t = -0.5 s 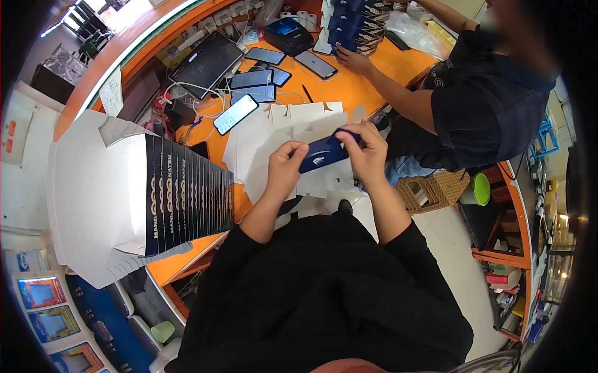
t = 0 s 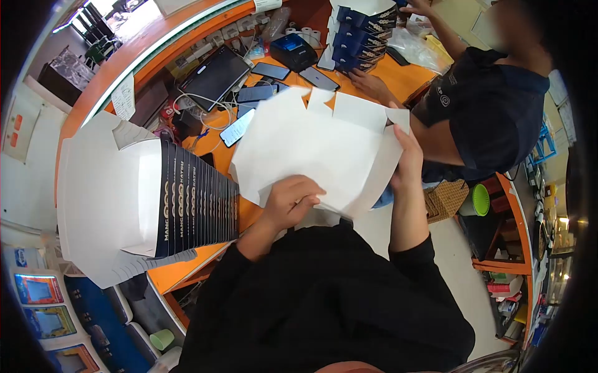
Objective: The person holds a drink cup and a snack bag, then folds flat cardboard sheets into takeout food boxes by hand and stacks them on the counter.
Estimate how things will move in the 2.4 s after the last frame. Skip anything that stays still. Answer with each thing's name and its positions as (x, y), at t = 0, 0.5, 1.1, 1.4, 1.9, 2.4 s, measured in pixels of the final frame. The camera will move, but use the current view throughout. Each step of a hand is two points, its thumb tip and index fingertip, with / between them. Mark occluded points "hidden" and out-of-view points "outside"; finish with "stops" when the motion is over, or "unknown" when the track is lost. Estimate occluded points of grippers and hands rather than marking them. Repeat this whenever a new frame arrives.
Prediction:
navy and white cardboard takeout box blank: (320, 152) (283, 176) (272, 172) (271, 170) (289, 182) (283, 186)
left hand: (318, 198)/(320, 187) (284, 166)/(295, 155) (291, 183)/(304, 184) (298, 200)/(307, 188) (295, 219)/(294, 213) (294, 210)/(294, 201)
right hand: (402, 118)/(387, 107) (343, 214)/(322, 185) (303, 205)/(299, 182) (321, 196)/(330, 160) (316, 184)/(315, 165) (308, 198)/(306, 199)

